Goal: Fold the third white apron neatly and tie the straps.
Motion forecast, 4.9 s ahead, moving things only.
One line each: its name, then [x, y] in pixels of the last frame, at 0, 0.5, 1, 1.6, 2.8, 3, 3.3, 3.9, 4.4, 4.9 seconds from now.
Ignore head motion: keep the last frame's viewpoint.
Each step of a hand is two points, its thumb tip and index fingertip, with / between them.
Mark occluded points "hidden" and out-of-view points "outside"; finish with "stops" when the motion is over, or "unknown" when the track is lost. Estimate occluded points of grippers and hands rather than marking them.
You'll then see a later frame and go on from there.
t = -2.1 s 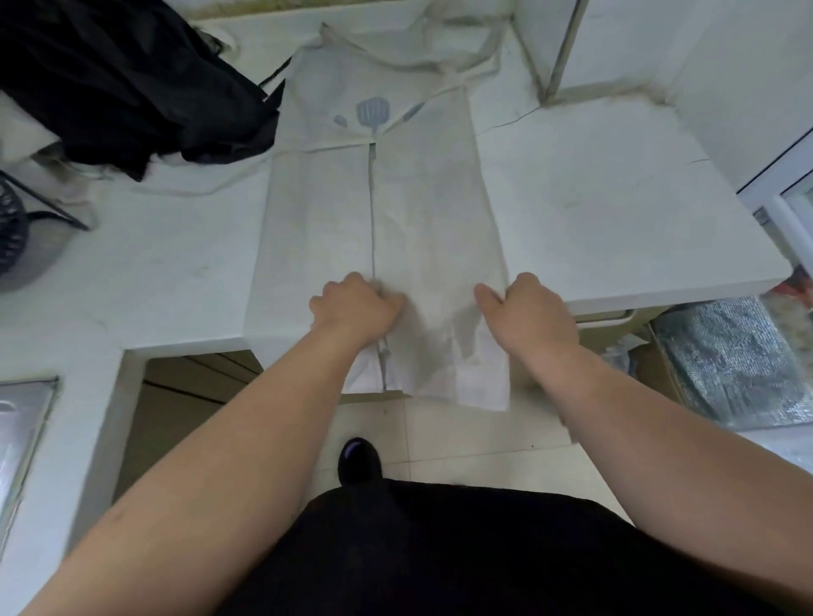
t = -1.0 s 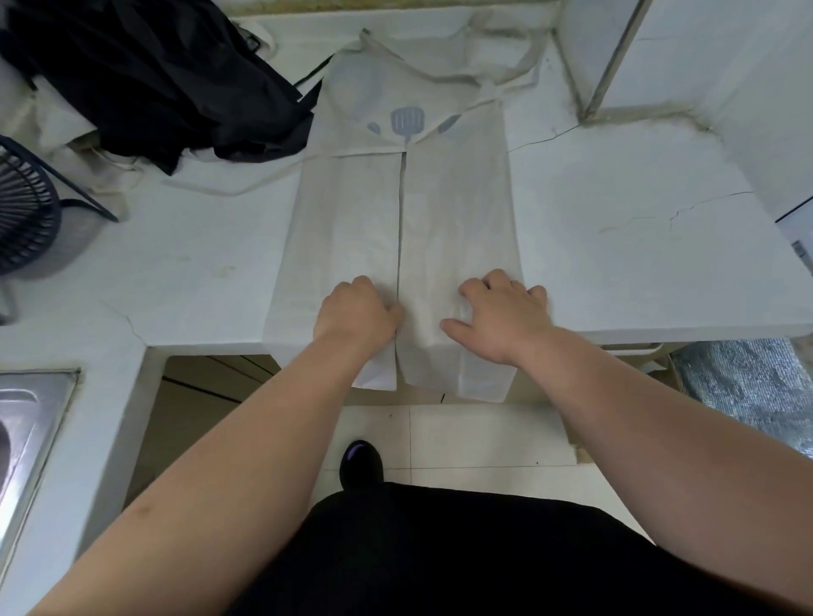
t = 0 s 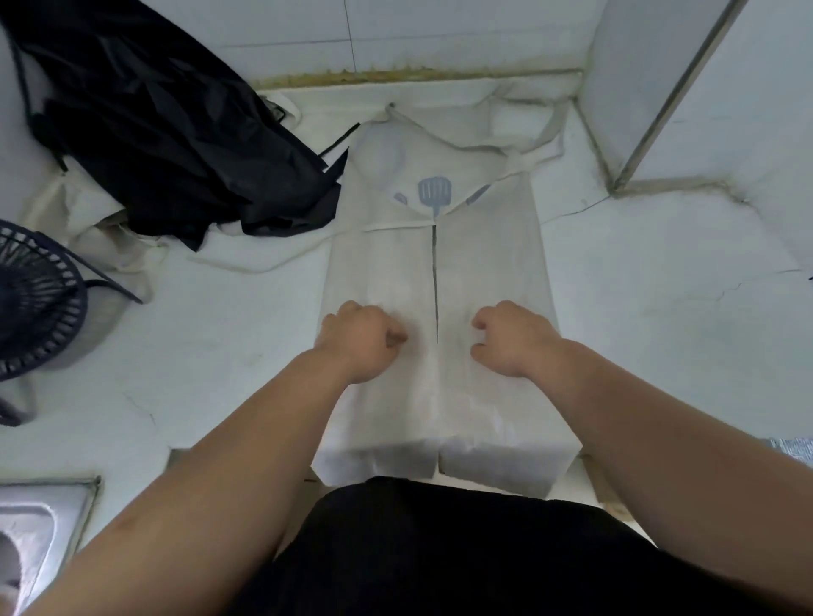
white apron with utensil print: [436, 298] [435, 252] [440, 222] [445, 251] [444, 279] stops
left hand: [394, 336]/[403, 333] [414, 246]/[407, 212] [417, 208]/[413, 189] [399, 305]/[394, 279] [436, 435]/[425, 411] [439, 428]/[430, 420] [434, 437]/[441, 412] [330, 403]/[307, 379] [324, 369]/[315, 370] [315, 385]/[334, 370]
right hand: [473, 343]/[474, 324] [438, 245]/[459, 216] [442, 205]/[460, 192] [475, 290]/[483, 266] [471, 441]/[471, 409] [479, 409]/[493, 420] [457, 419]/[452, 411] [541, 399]/[568, 360] [565, 387]/[576, 342] [564, 398]/[536, 373]

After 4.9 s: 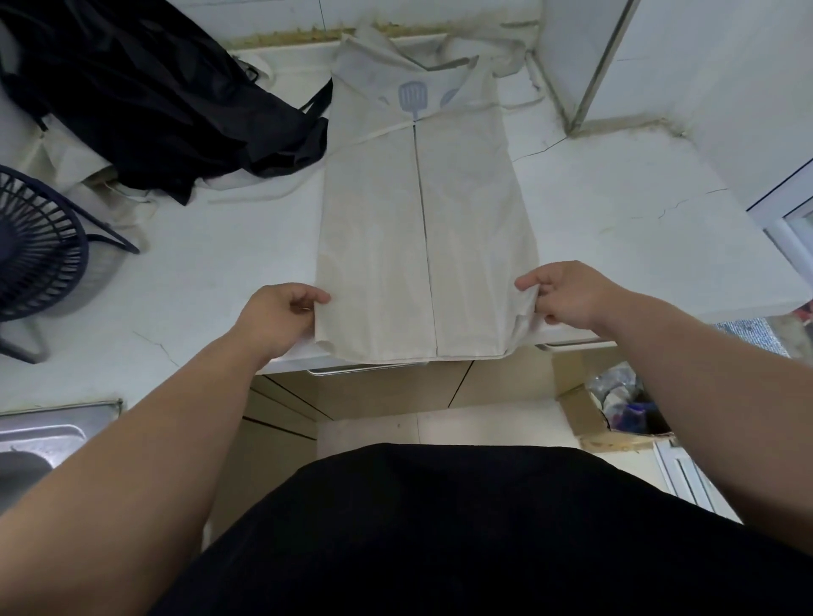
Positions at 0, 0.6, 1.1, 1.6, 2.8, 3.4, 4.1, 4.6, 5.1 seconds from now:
white apron with utensil print: [423, 207] [419, 182] [417, 181] [419, 181] [418, 177] [421, 172] [427, 174] [435, 177] [435, 182]
left hand: [315, 311]/[330, 298] [310, 292]/[315, 308] [310, 283]/[308, 304] [307, 279]/[302, 302] [342, 289]/[347, 276] [320, 259]/[327, 264] [319, 252]/[318, 272] [328, 250]/[320, 264] [327, 259]/[313, 266]
right hand: [534, 304]/[509, 288] [532, 285]/[535, 298] [523, 276]/[532, 300] [537, 279]/[546, 294] [505, 259]/[522, 284] [525, 274]/[528, 278] [529, 241]/[538, 262] [545, 256]/[553, 268] [547, 261]/[556, 258]

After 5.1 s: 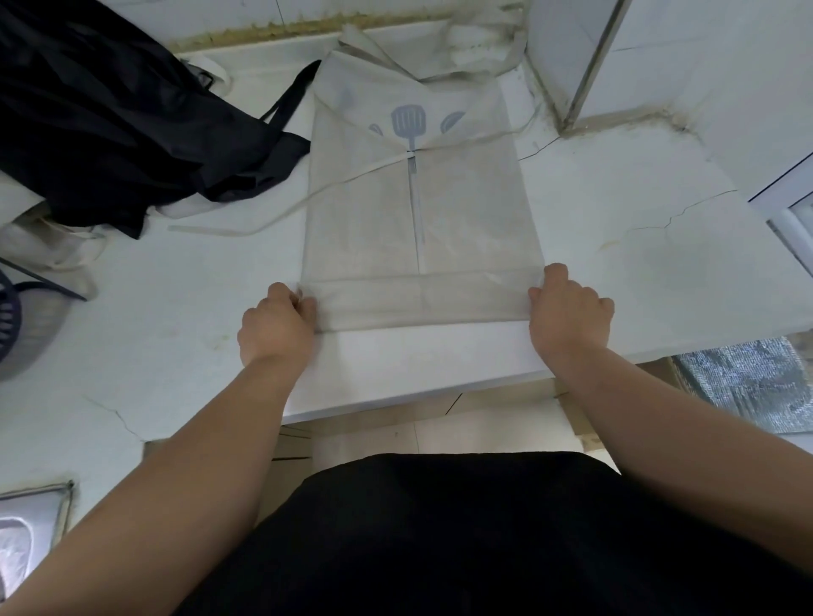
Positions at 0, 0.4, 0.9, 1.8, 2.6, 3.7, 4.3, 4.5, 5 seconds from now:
white apron with utensil print: [415, 203] [416, 206] [419, 188] [406, 171] [398, 145] [395, 143] [398, 144] [399, 144] [399, 151]
left hand: [300, 296]/[285, 303] [443, 331]/[434, 284] [401, 327]/[377, 274] [339, 247]/[321, 208] [372, 224]/[364, 239] [396, 210]/[384, 181] [321, 192]/[292, 195] [326, 180]/[305, 164] [297, 155]/[286, 153]
right hand: [544, 286]/[554, 280] [460, 305]/[452, 276] [460, 286]/[489, 304] [504, 244]/[502, 204] [465, 230]/[467, 227] [421, 201]/[435, 183] [433, 198]/[450, 178] [446, 150]/[448, 137] [474, 135]/[480, 139]

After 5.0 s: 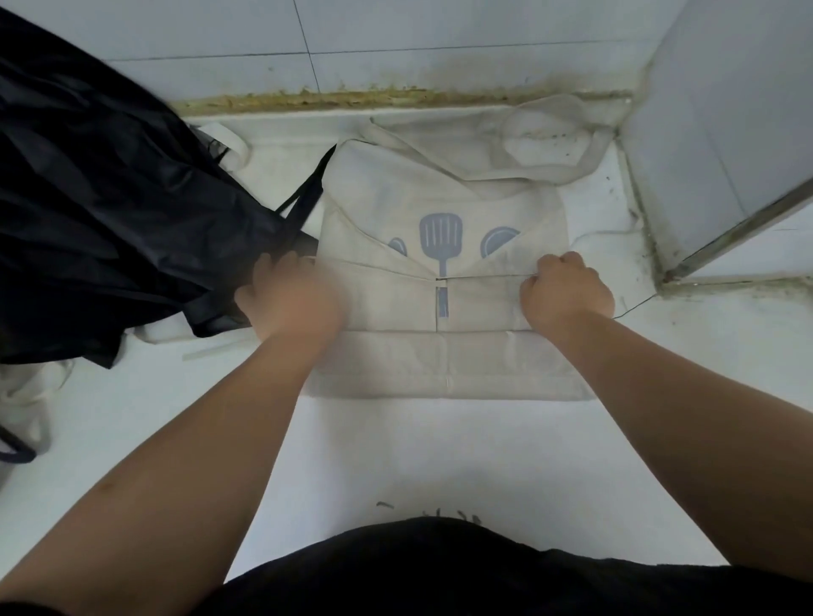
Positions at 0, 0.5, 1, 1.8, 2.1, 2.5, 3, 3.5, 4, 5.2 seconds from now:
white apron with utensil print: [442, 279] [441, 286] [440, 297] [441, 264] [442, 263] [441, 259] [439, 266] [450, 330] [451, 313] [447, 362]
left hand: [313, 276]/[303, 261] [333, 334]/[327, 314] [351, 387]/[372, 357] [348, 297]/[348, 307] [347, 287]/[336, 299] [368, 300]/[372, 247] [415, 355]/[389, 274] [372, 392]/[382, 394] [398, 354]/[424, 310] [385, 329]/[392, 267]
right hand: [541, 275]/[547, 271] [470, 367]/[484, 317] [486, 398]/[491, 358] [515, 308]/[528, 306] [516, 296]/[549, 292] [515, 295]/[503, 261] [461, 354]/[486, 277] [507, 403]/[515, 404] [510, 347]/[495, 303] [513, 310]/[515, 262]

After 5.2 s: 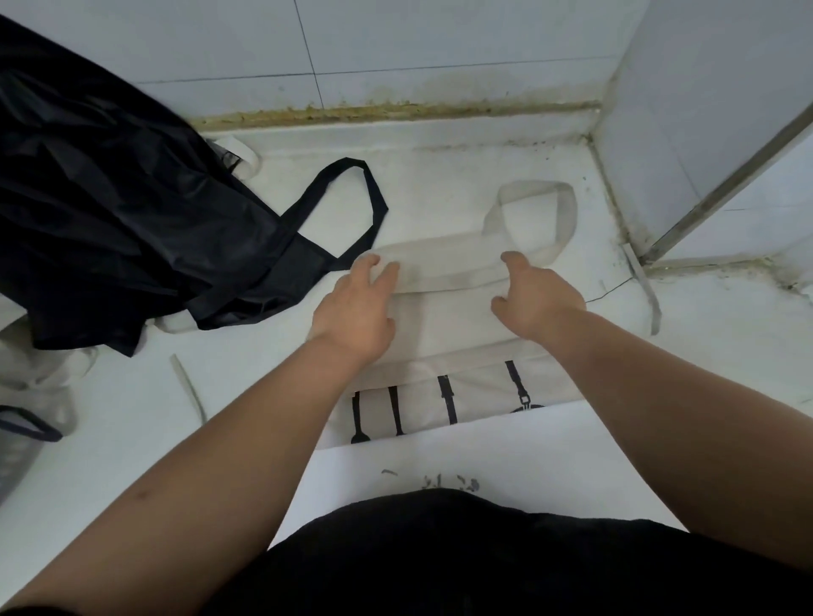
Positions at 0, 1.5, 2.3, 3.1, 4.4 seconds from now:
white apron with utensil print: [445, 343] [437, 333] [440, 308] [437, 303] [442, 290]
left hand: [387, 313]/[393, 257] [427, 388]/[429, 380] [391, 331]/[385, 339] [454, 361]/[432, 286] [418, 306]/[412, 263]
right hand: [503, 293]/[504, 251] [497, 366]/[488, 350] [490, 321]/[513, 316] [459, 357]/[470, 287] [467, 298]/[472, 266]

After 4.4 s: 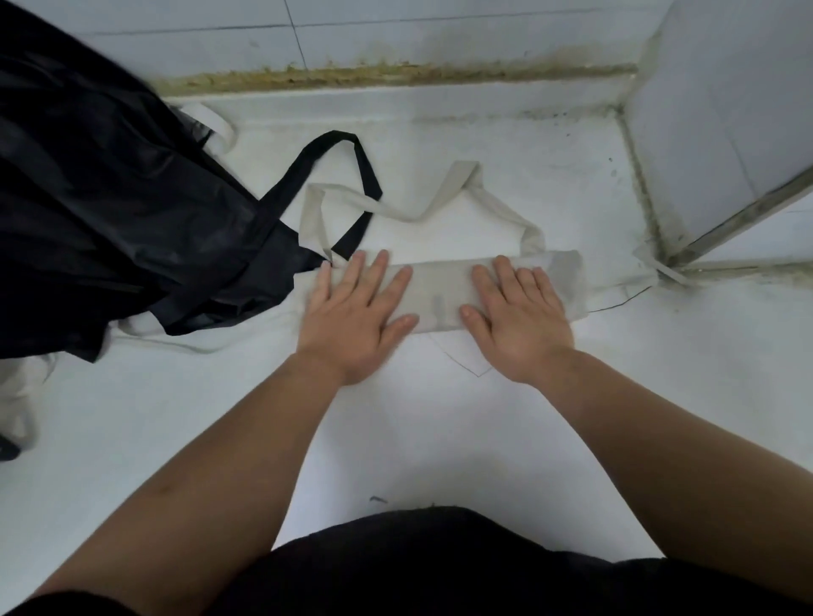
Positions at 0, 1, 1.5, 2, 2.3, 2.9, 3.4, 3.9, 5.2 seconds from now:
white apron with utensil print: [441, 292] [421, 315] [450, 314] [458, 310] [460, 308] [426, 312] [434, 316] [427, 321] [426, 330]
left hand: [413, 312]/[407, 259] [343, 308]/[324, 319] [370, 333]/[386, 314] [367, 339]/[394, 282] [371, 338]/[402, 289] [409, 329]/[403, 329] [432, 329]/[431, 333] [416, 293]/[418, 303] [421, 304]/[428, 321]
right hand: [469, 306]/[476, 263] [445, 333]/[463, 285] [442, 332]/[460, 285] [525, 284]/[580, 320] [510, 291]/[522, 286] [471, 330]/[451, 283] [439, 319]/[446, 334] [430, 289]/[427, 311] [421, 327]/[441, 332]

